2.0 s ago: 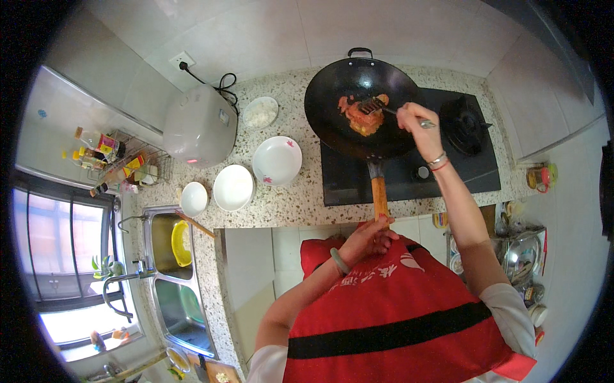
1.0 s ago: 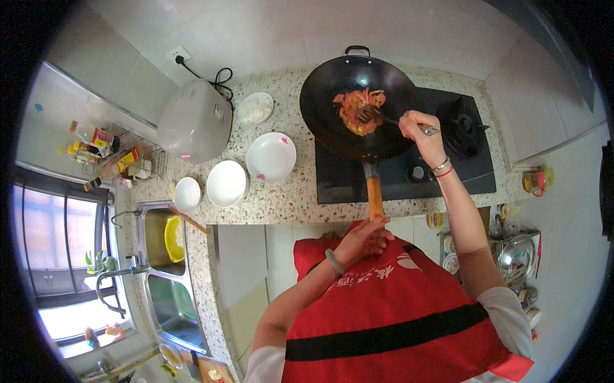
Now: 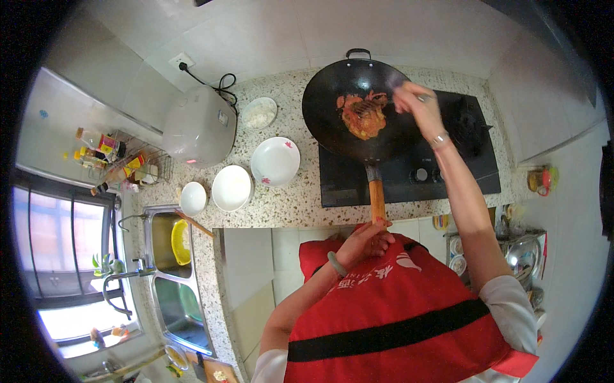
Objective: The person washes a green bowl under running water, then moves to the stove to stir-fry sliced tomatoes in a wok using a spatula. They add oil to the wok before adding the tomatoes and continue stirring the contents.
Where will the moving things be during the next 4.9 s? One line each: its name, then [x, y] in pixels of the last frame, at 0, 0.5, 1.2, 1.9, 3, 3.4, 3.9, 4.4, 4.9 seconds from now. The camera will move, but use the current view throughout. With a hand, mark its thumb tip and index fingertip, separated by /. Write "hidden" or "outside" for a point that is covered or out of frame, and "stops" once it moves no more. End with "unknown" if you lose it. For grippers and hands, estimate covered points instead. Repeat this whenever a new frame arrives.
metal slotted spatula: [388, 103] [389, 101] [395, 122] [387, 118] [396, 125] [383, 117] [383, 131] [387, 117] [387, 114]
sliced tomatoes: [364, 115] [360, 110] [357, 122] [358, 119] [356, 127] stops
right hand: [399, 91]/[410, 107] [397, 102]/[409, 112] [420, 116]/[428, 137] [408, 115]/[413, 133] [423, 118]/[431, 137] [399, 104]/[413, 121] [401, 123]/[410, 140] [412, 103]/[420, 123] [408, 108]/[416, 128]

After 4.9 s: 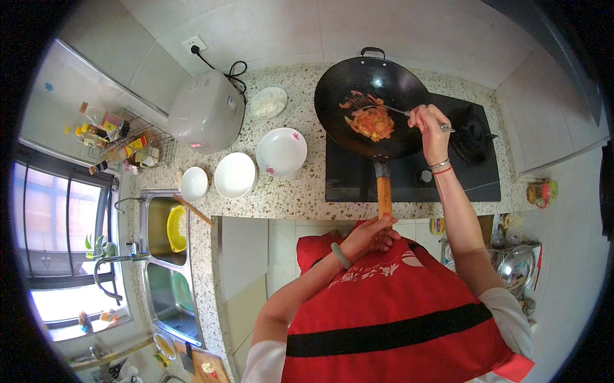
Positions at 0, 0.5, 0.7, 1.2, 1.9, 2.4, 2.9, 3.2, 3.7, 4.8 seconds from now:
metal slotted spatula: [400, 112] [426, 121] [435, 133] [399, 109] [420, 131] [409, 106] [395, 120] [402, 132] [404, 120] [407, 109]
sliced tomatoes: [370, 120] [370, 119] [372, 118] [368, 107] [370, 113] [366, 110] [366, 112] [367, 113] [367, 115] [368, 107]
right hand: [421, 108]/[427, 128] [449, 115]/[456, 134] [449, 118]/[462, 135] [419, 105]/[425, 123] [439, 129]/[448, 147] [425, 105]/[434, 122] [415, 125]/[422, 142] [421, 132]/[426, 147] [421, 123]/[427, 139] [430, 106]/[434, 123]

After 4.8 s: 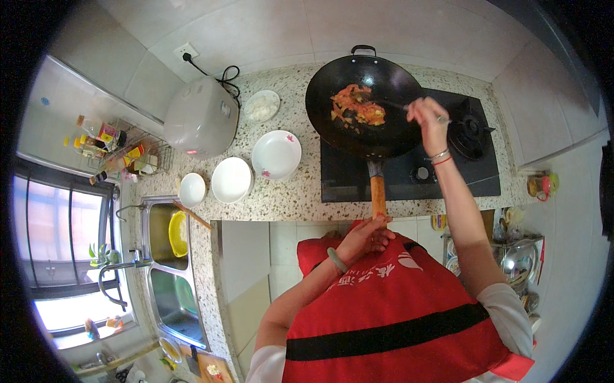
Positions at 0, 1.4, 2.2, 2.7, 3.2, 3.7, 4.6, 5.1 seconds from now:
metal slotted spatula: [397, 106] [395, 99] [398, 120] [387, 111] [385, 122] [406, 139] [403, 147] [408, 137]
sliced tomatoes: [357, 106] [350, 108] [355, 113] [361, 110] [364, 113] stops
right hand: [420, 102]/[425, 119] [410, 93]/[420, 112] [421, 114]/[428, 132] [412, 103]/[413, 114] [405, 129]/[413, 145] [420, 140]/[426, 156] [420, 144]/[427, 162] [416, 142]/[420, 152]

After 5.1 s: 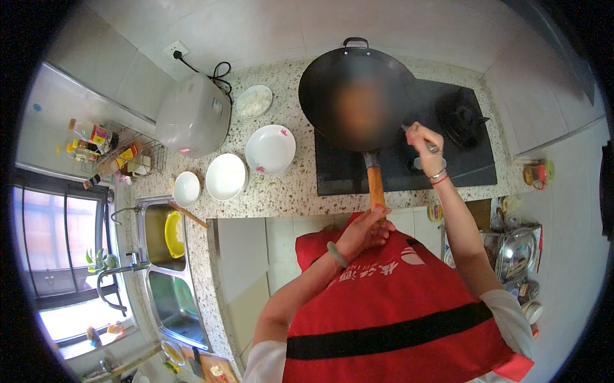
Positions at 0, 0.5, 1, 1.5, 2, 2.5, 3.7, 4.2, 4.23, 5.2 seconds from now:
metal slotted spatula: [403, 126] [414, 122] [391, 105] [389, 125] [418, 125] [392, 101] [394, 93] [387, 109] [389, 110] [394, 98]
right hand: [410, 131]/[416, 141] [425, 117]/[435, 133] [407, 108]/[414, 124] [409, 125]/[412, 141] [437, 106]/[451, 124] [413, 95]/[419, 113] [417, 84]/[426, 104] [406, 109]/[415, 126] [409, 110]/[418, 128] [425, 86]/[427, 100]

